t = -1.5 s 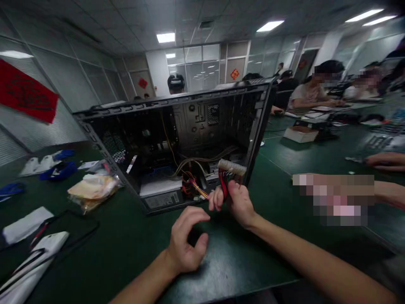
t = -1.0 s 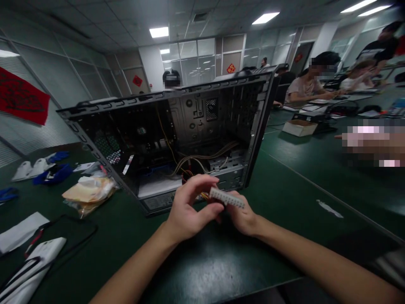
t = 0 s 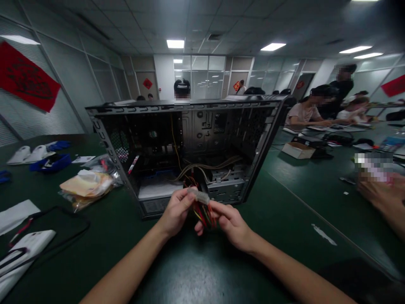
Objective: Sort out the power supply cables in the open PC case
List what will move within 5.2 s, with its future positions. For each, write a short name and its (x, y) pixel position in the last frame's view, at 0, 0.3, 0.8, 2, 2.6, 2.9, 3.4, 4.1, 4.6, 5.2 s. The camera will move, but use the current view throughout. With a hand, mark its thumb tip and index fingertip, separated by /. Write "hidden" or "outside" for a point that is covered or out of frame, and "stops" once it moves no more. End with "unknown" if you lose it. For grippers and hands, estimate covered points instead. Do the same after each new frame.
multicolored power cable bundle with white 24-pin connector: (201, 205) (202, 221) (150, 159) (151, 153) (152, 155) (153, 153) (149, 158) (157, 213) (197, 248) (197, 233)
left hand: (195, 195)/(200, 205) (192, 220)/(204, 213) (204, 228)/(206, 240) (202, 235)/(207, 244) (206, 236)/(213, 242) (205, 237)/(213, 242) (198, 223)/(202, 214) (181, 204)/(191, 203) unknown
right hand: (220, 219)/(196, 210) (211, 240)/(196, 218) (155, 167)/(159, 168) (154, 158)/(159, 157) (155, 157)/(160, 159) (156, 158)/(162, 158) (150, 155)/(157, 160) (198, 220)/(204, 214) (182, 242)/(178, 237) (190, 237)/(180, 220)

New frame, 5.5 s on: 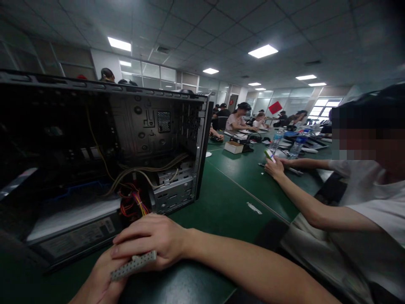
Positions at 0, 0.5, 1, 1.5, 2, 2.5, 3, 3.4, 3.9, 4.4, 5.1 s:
multicolored power cable bundle with white 24-pin connector: (134, 265) (181, 187) (193, 191) (195, 199) (143, 240) (138, 247) (141, 247) (136, 273) (121, 245) (50, 176) (66, 169)
left hand: (118, 270)/(141, 247) (135, 263)/(139, 227) (135, 265)/(147, 234) (137, 263)/(150, 235) (130, 289)/(132, 223) (132, 257)/(140, 234) (136, 252)/(139, 243) (123, 282)/(128, 274) (103, 252)/(126, 265) (130, 245)/(129, 284) (134, 254)/(133, 285)
right hand: (126, 269)/(113, 256) (184, 177)/(168, 220) (202, 174)/(196, 219) (205, 186)/(196, 227) (132, 249)/(154, 267) (129, 263)/(149, 263) (127, 271)/(151, 264) outside/(144, 286) (116, 262)/(120, 260) (44, 185)/(70, 186) (61, 171)/(85, 172)

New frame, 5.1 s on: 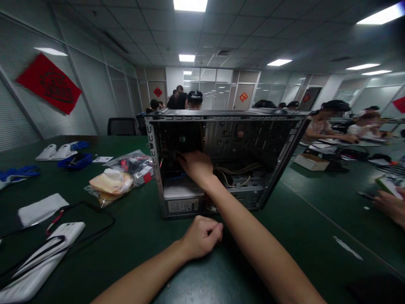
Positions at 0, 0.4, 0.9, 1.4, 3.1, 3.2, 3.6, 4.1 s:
multicolored power cable bundle with white 24-pin connector: (180, 157) (176, 157) (181, 155) (199, 171) (213, 238) (219, 233) (226, 203) (222, 201)
left hand: (221, 225)/(219, 244) (219, 227)/(215, 244) (210, 212)/(212, 199) (186, 178)/(202, 177) unknown
right hand: (180, 158)/(186, 160) (176, 157)/(181, 161) (182, 158)/(186, 164) (204, 230)/(213, 233) (205, 254)/(203, 245) (211, 245)/(207, 239) (226, 195)/(222, 205) (224, 197)/(223, 212)

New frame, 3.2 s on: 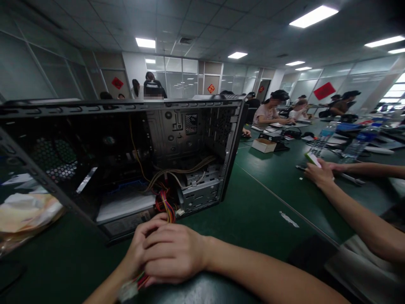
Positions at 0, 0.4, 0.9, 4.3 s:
multicolored power cable bundle with white 24-pin connector: (140, 280) (163, 225) (161, 221) (108, 166)
right hand: (149, 284)/(150, 271) (172, 208)/(171, 219) (171, 210)/(173, 226) (112, 167)/(119, 171)

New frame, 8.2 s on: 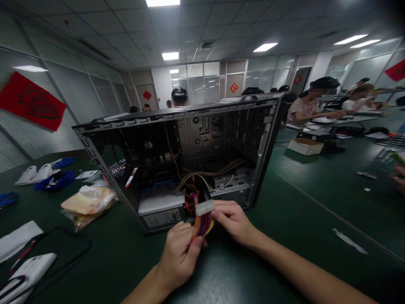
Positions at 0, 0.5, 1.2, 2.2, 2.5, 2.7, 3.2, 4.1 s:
multicolored power cable bundle with white 24-pin connector: (203, 220) (206, 222) (201, 215) (214, 270) outside (216, 298) (214, 281) (189, 214)
left hand: (199, 239)/(204, 249) (200, 237)/(204, 253) (201, 232)/(205, 241) (213, 267)/(220, 264) outside/(223, 279) outside/(223, 279) (212, 303)/(227, 277) (200, 226)/(200, 244)
right hand: (212, 215)/(203, 222) (205, 235)/(202, 246) (204, 227)/(204, 234) (204, 268)/(193, 259) (205, 293)/(198, 287) (204, 297)/(196, 284) (207, 299)/(197, 279) (184, 230)/(185, 221)

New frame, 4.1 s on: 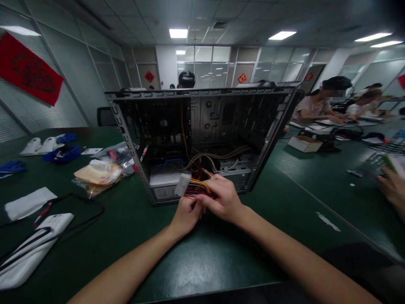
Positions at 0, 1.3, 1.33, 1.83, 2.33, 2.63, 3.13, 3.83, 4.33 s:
multicolored power cable bundle with white 24-pin connector: (195, 187) (162, 143) (162, 143) (160, 142) (179, 156) stops
left hand: (204, 197)/(202, 212) (205, 211)/(214, 212) (205, 211)/(215, 211) (202, 207)/(210, 198) (192, 190)/(194, 181) (166, 171)/(183, 163) (175, 178)/(184, 161) (172, 177)/(179, 161) (164, 165)/(173, 167)
right hand: (195, 194)/(194, 190) (164, 144)/(171, 149) (164, 145)/(171, 149) (163, 144)/(166, 148) (133, 184)/(139, 182) (183, 243)/(196, 243) (184, 246)/(192, 240) stops

